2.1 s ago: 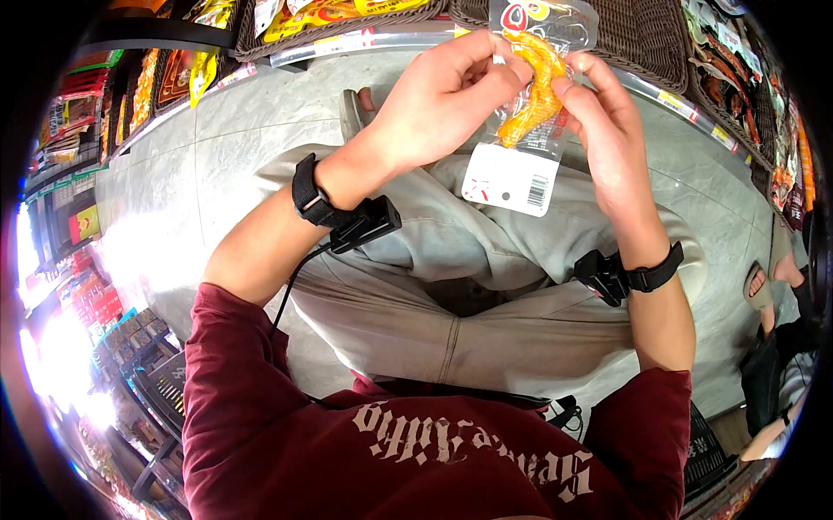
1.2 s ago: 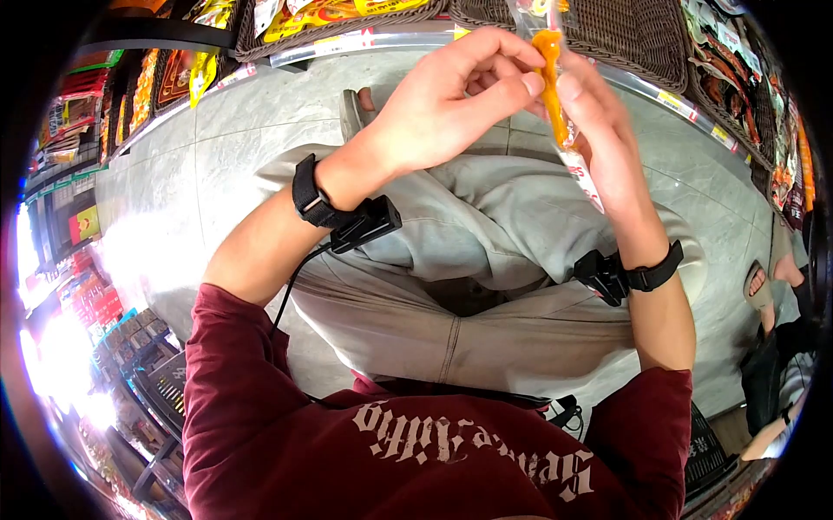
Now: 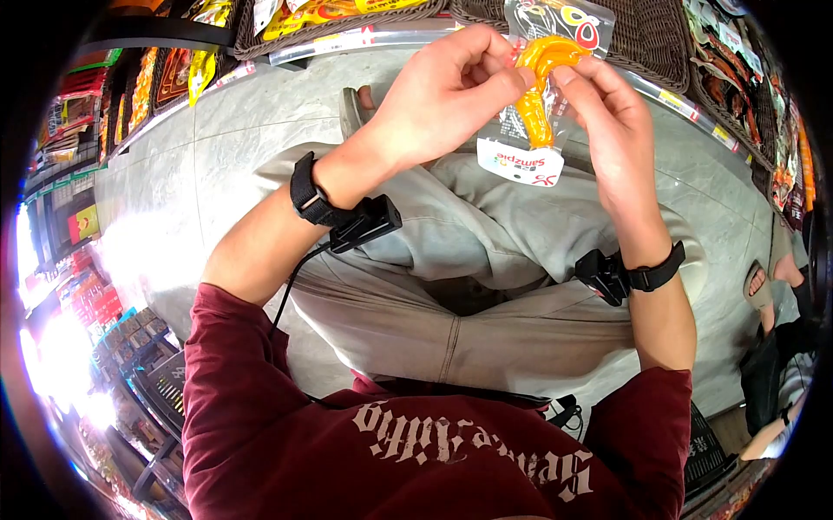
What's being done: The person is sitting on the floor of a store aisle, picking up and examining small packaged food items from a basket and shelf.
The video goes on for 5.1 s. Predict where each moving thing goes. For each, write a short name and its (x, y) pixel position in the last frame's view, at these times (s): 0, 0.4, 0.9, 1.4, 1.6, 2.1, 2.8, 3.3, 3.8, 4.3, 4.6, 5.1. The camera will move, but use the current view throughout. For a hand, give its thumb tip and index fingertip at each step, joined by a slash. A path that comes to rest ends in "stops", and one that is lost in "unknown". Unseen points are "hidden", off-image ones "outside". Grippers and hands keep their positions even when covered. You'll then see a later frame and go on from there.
clear packet with orange chicken foot: (538, 86) (537, 87) (539, 89) (535, 85) (533, 77) (534, 56) (532, 58) (537, 65) (537, 62) (537, 58) (537, 58) (528, 44)
left hand: (518, 81)/(511, 82) (520, 85)/(513, 83) (522, 94)/(517, 85) (518, 83)/(513, 80) (514, 69)/(512, 67) (487, 112)/(484, 95) (508, 133)/(511, 108) (506, 136)/(506, 120) (509, 136)/(519, 108) (505, 132)/(516, 91) (505, 138)/(512, 96) (502, 128)/(502, 83)
right hand: (560, 77)/(549, 64) (551, 84)/(541, 78) (557, 85)/(546, 82) (561, 81)/(546, 74) (551, 87)/(542, 74) (538, 96)/(535, 83) (549, 86)/(542, 83) (550, 90)/(541, 90) (553, 87)/(542, 86) (550, 87)/(540, 80) (547, 88)/(538, 80) (551, 85)/(550, 63)

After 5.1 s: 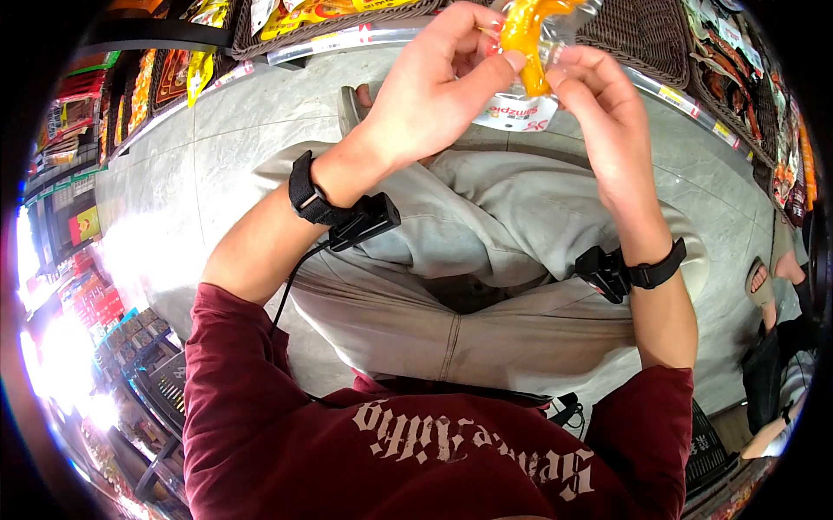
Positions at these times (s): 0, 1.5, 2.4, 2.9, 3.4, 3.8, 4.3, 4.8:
clear packet with orange chicken foot: (526, 42) outside outside stops
clear packet with orange chicken foot: hidden outside outside (532, 73) (572, 61) (532, 18) (573, 39) (547, 31)
left hand: (500, 126)/(500, 81) outside (480, 22)/outside (486, 90)/(504, 39) (526, 107)/(513, 71) (521, 99)/(502, 51) (524, 96)/(511, 63) (515, 82)/(505, 80)
right hand: (549, 82)/(549, 61) (567, 77)/(549, 61) (566, 3)/outside (576, 75)/(555, 73) (602, 55)/(612, 25) (534, 72)/(556, 55) (570, 56)/(569, 41) (558, 56)/(553, 42)

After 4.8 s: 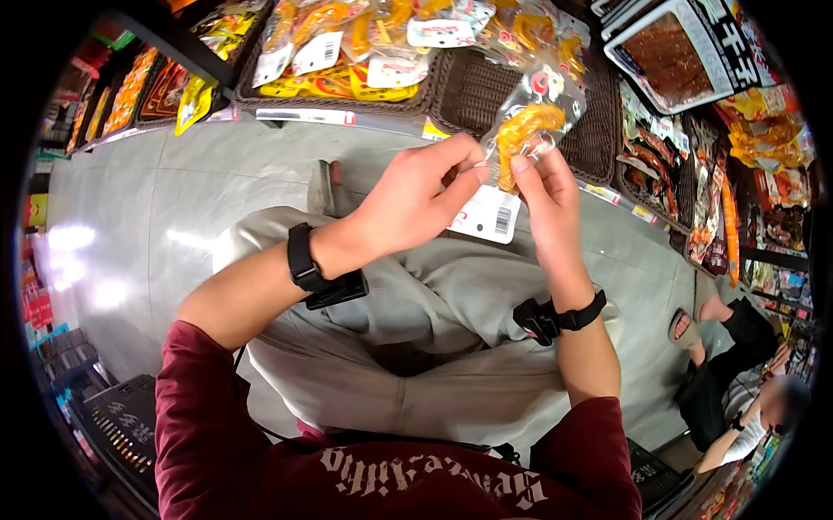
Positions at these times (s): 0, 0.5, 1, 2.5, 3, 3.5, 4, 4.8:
clear packet with orange chicken foot: (514, 147) (521, 143) (487, 139) (504, 145) (505, 147) (510, 139) (457, 33) outside
left hand: (478, 181)/(469, 177) (467, 164)/(461, 150) (487, 179)/(491, 171) (476, 185)/(474, 159) (479, 196)/(479, 171) (478, 210)/(474, 185) (432, 72)/(436, 58) (429, 53)/(437, 57)
right hand: (514, 160)/(511, 147) (506, 167)/(516, 156) (470, 213)/(490, 154) (513, 158)/(510, 151) (505, 168)/(488, 154) (515, 161)/(502, 151) (463, 50)/(447, 57) outside

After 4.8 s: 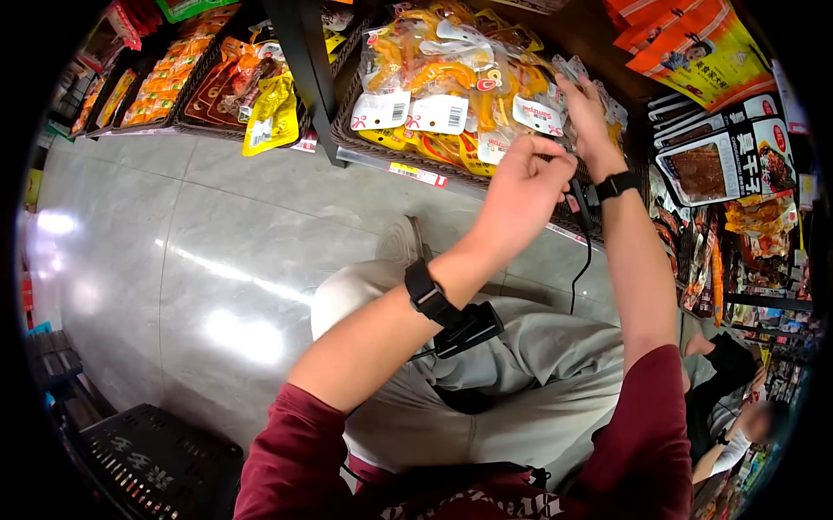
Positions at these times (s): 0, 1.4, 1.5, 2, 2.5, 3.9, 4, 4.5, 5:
clear packet with orange chicken foot: hidden (581, 114) (579, 117) (567, 152) (555, 157) (581, 221) stops
left hand: (567, 160)/(561, 158) (569, 191)/(560, 182) (566, 191)/(556, 183) (557, 235)/(550, 225) (541, 242)/(547, 221) (560, 247)/(566, 235) (562, 249)/(568, 235) (550, 259)/(566, 235) (553, 256)/(567, 238)
right hand: (556, 76)/(567, 77) (577, 124)/(599, 119) (585, 129)/(602, 125) (584, 191)/(582, 183) (556, 200)/(557, 184) (583, 253)/(591, 228) (583, 253)/(585, 231) (579, 252)/(576, 240) (581, 253)/(582, 239)

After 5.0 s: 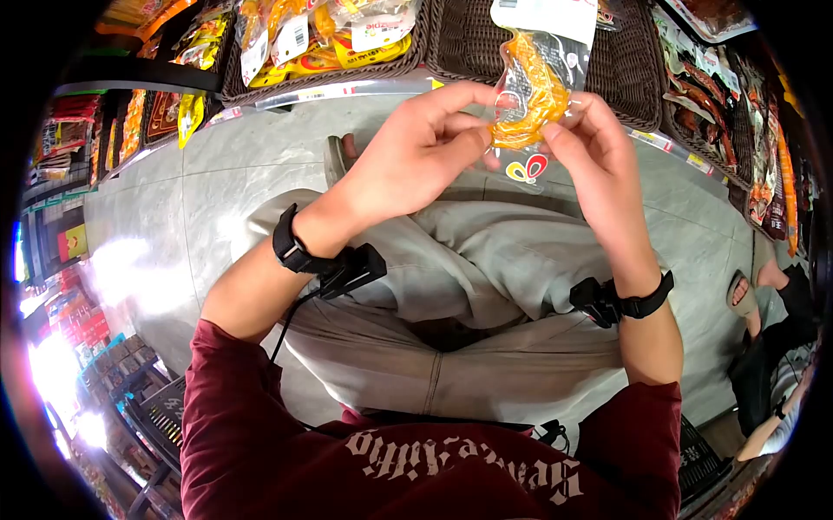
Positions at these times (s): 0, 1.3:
left hand: (482, 139)/(506, 110) (500, 156)/(501, 140)
right hand: (543, 129)/(545, 108) (551, 120)/(572, 88)

